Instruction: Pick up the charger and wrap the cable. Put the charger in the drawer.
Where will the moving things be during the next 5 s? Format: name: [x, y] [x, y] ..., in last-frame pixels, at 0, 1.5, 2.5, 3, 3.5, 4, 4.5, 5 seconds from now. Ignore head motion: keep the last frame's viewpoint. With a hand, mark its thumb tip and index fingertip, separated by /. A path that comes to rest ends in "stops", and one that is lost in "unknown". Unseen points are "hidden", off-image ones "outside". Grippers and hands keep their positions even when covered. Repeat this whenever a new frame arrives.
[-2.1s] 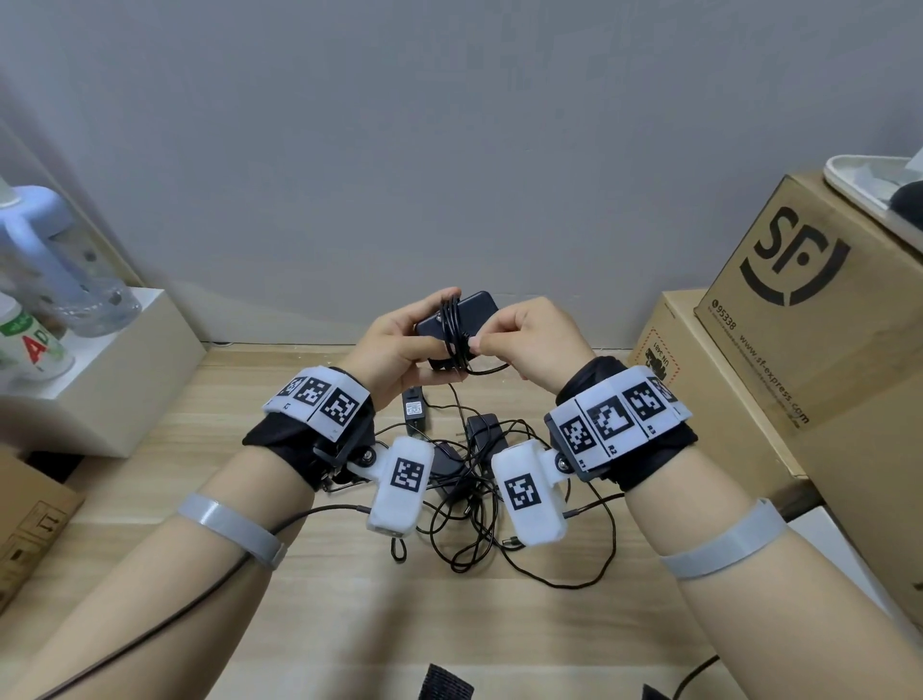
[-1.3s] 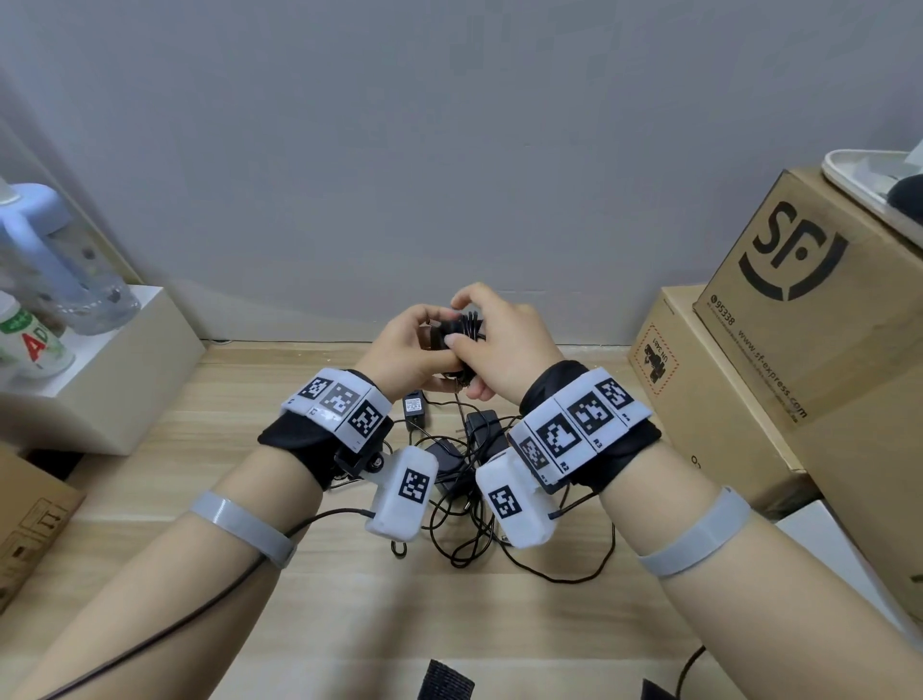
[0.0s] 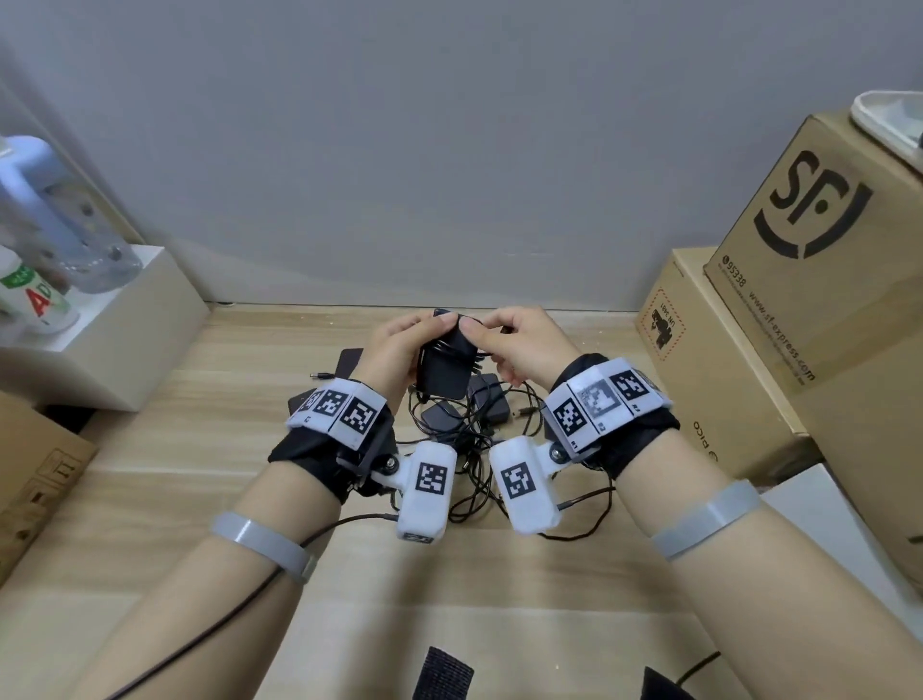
black charger with cable: [447, 361] outside outside outside outside hidden hidden hidden
black charger with cable: [444, 423] [444, 423] [444, 423] [444, 423] [444, 423] [442, 414] [454, 428] [444, 447]
left hand: [456, 318]/[464, 324] outside outside [162, 650]/[154, 625] [423, 474]/[420, 452] [443, 419]/[433, 409] [462, 443]/[448, 431] [449, 469]/[430, 434]
right hand: [455, 317]/[460, 332] outside outside [218, 615]/[198, 628] [473, 427]/[461, 424] [440, 435]/[446, 393] [457, 461]/[443, 412] [469, 464]/[471, 439]

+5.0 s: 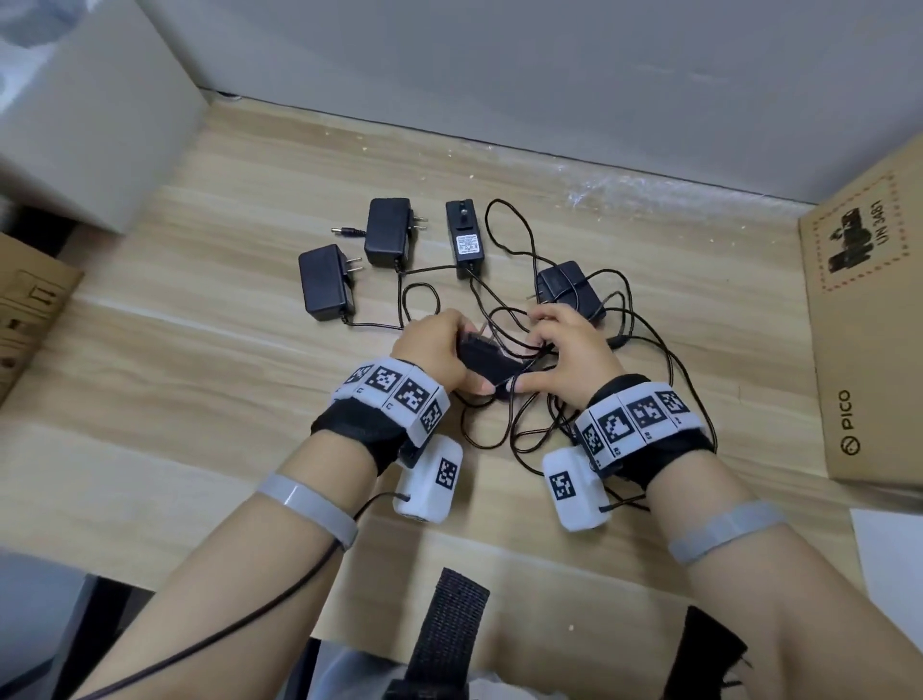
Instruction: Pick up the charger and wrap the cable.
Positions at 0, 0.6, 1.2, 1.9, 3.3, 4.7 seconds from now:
black charger with cable: [489, 359] [495, 225] [544, 85] [571, 163] [477, 319] [471, 238]
left hand: [490, 389]/[473, 339] [531, 235]/[496, 196] outside/[558, 40] [570, 164]/[571, 123] [483, 319]/[475, 296] [456, 106]/[415, 216]
right hand: [515, 386]/[524, 356] [540, 300]/[534, 227] [692, 25]/[691, 62] [555, 260]/[524, 291] [583, 312]/[581, 311] [599, 345]/[591, 304]

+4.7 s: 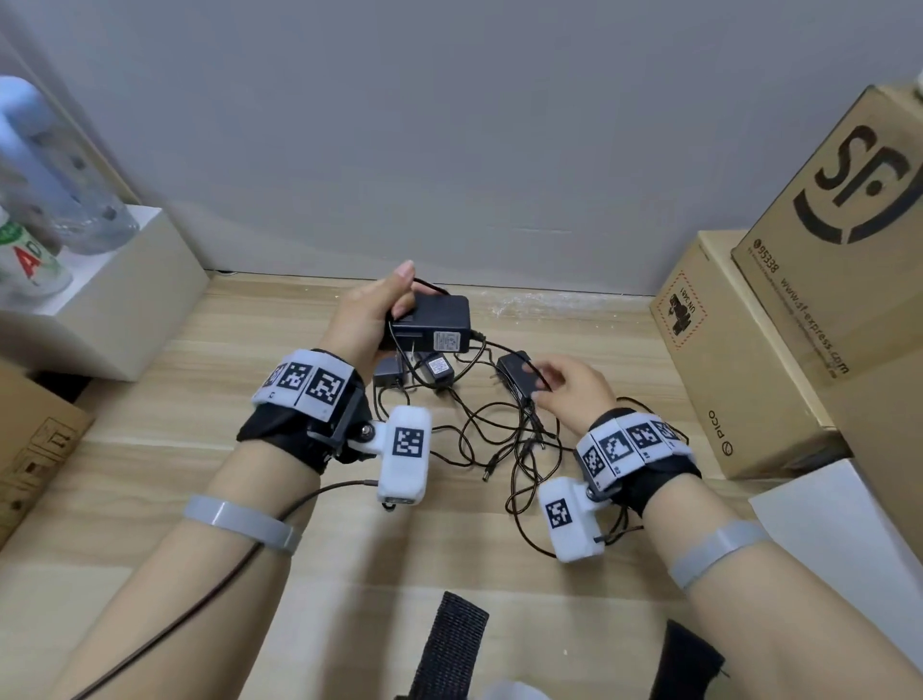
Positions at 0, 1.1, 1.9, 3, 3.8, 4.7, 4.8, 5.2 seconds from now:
black charger with cable: [431, 323] [467, 282] [458, 315] [447, 306] [466, 295] [460, 285] stops
left hand: [413, 260]/[399, 315] [469, 275]/[472, 261] [476, 353]/[473, 298] [456, 331]/[441, 289] [452, 299]/[479, 283] [456, 276]/[471, 280] [459, 278]/[472, 285] [448, 283]/[462, 288]
right hand: [528, 395]/[516, 368] [502, 302]/[489, 269] [454, 347]/[465, 348] [437, 357]/[464, 371] [512, 298]/[514, 319] [496, 316]/[470, 317] [484, 317]/[461, 314] [476, 385]/[451, 381]

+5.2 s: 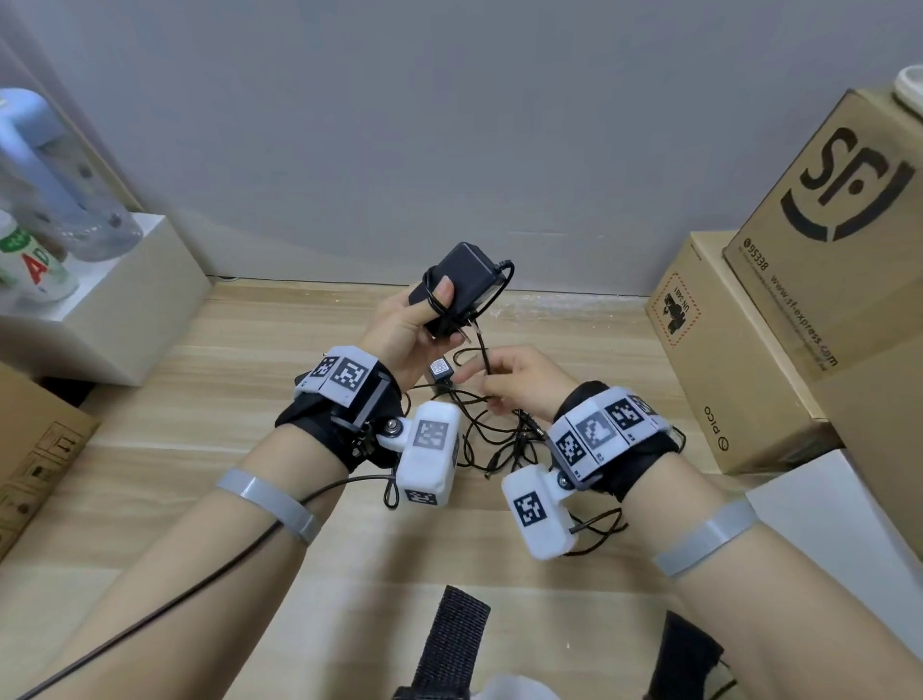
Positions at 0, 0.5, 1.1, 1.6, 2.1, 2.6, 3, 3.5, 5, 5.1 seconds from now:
black charger with cable: [457, 287] [447, 304] [466, 372] [466, 289] [463, 326] [478, 338] [453, 307] [459, 348] [490, 386] [491, 386]
left hand: [448, 283]/[462, 288] [455, 312]/[433, 290] [468, 386]/[468, 351] [488, 304]/[475, 287] [471, 348]/[459, 317] [485, 347]/[487, 316] [452, 314]/[444, 301] [464, 349]/[438, 332] [490, 406]/[489, 350] [492, 406]/[486, 356]
right hand: [477, 382]/[453, 379] [465, 363]/[446, 364] [478, 353]/[477, 355] [468, 357]/[460, 373] [457, 362]/[461, 371] [509, 315]/[504, 327] [474, 372]/[465, 384] [499, 379]/[491, 370] [510, 378]/[500, 357] [490, 388]/[491, 359]

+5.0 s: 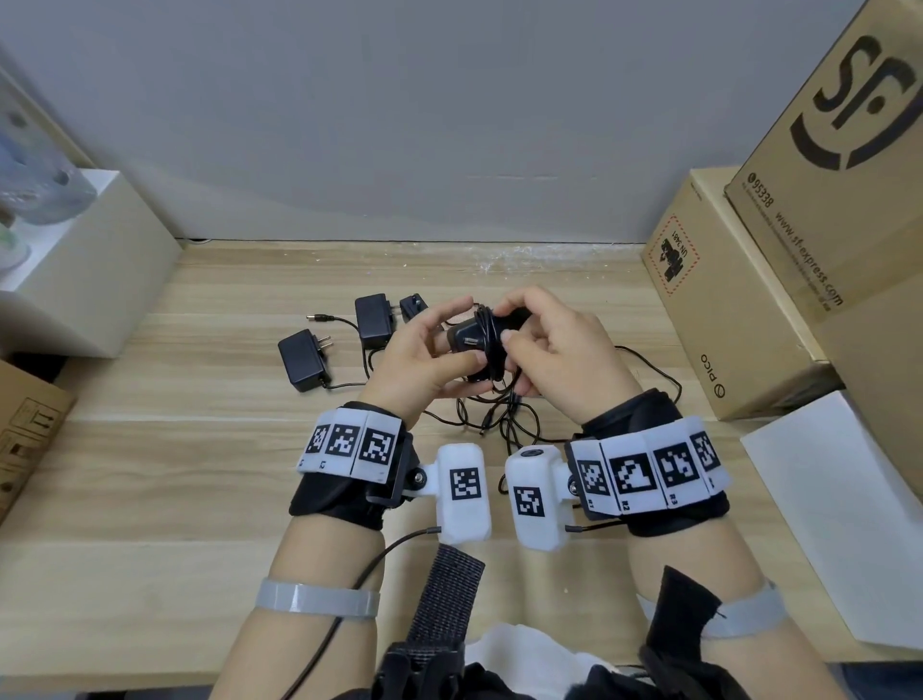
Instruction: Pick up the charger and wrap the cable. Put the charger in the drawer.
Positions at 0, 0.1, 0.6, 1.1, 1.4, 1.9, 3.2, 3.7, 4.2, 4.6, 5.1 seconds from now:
black charger with cable: [480, 341] [481, 340] [478, 369] [509, 395] [509, 397] [484, 418] outside outside outside hidden hidden
left hand: [481, 361]/[478, 302] [483, 361]/[475, 309] [484, 384]/[478, 344] [485, 403]/[493, 365] [482, 400]/[478, 361] [477, 379]/[482, 370] outside outside outside [192, 611]/[190, 579] [415, 386]/[409, 362]
right hand: [501, 331]/[490, 309] [480, 342]/[479, 311] [486, 353]/[490, 336] [502, 330]/[510, 320] [515, 326]/[518, 323] [517, 378]/[508, 375] outside outside outside [253, 555]/[234, 567] [457, 347]/[447, 340]

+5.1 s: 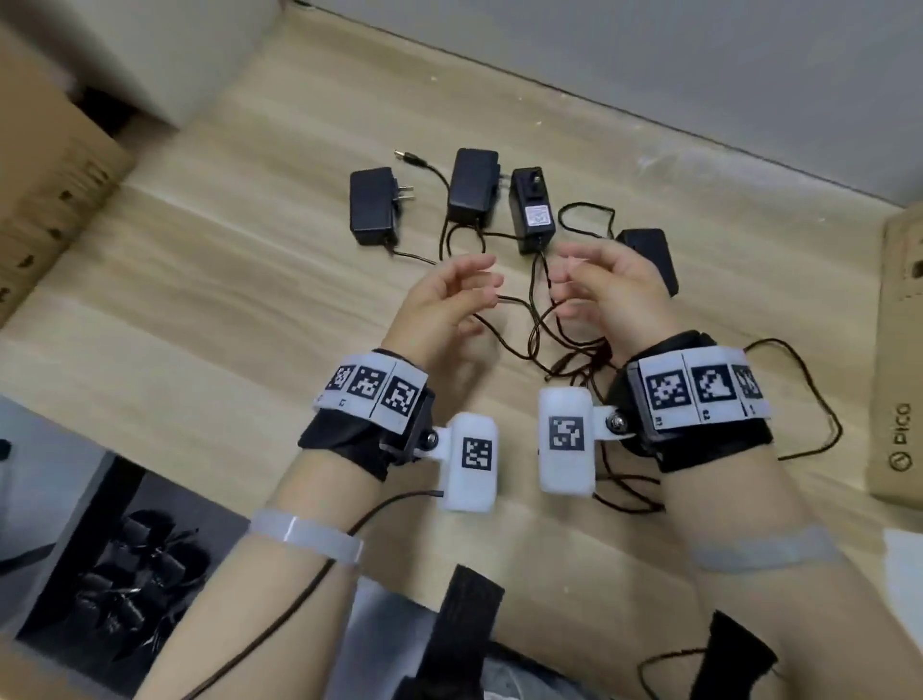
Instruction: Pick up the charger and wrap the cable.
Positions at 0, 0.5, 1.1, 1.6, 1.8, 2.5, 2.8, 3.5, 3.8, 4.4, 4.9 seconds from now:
black charger with white label: [531, 208] [532, 205] [554, 214] [565, 193] [593, 143] [637, 199] [636, 197] [596, 330] [609, 322] [588, 219] [580, 236]
left hand: [488, 294]/[493, 260] [528, 189]/[537, 184] [555, 167]/[557, 147] [537, 142]/[582, 157] [563, 107]/[630, 112] [632, 237]/[631, 144] [662, 266]/[631, 141] [582, 364]/[634, 291] [595, 399]/[663, 277] [587, 243]/[591, 187] [581, 261]/[584, 187]
right hand: [564, 263]/[555, 249] [529, 215]/[519, 215] [585, 242]/[582, 140] [657, 268]/[612, 278] [625, 289]/[589, 280] [616, 292]/[614, 344] [598, 298]/[560, 321] [621, 313]/[662, 303] [676, 258]/[661, 273] [559, 341]/[538, 360] [566, 352]/[558, 364]

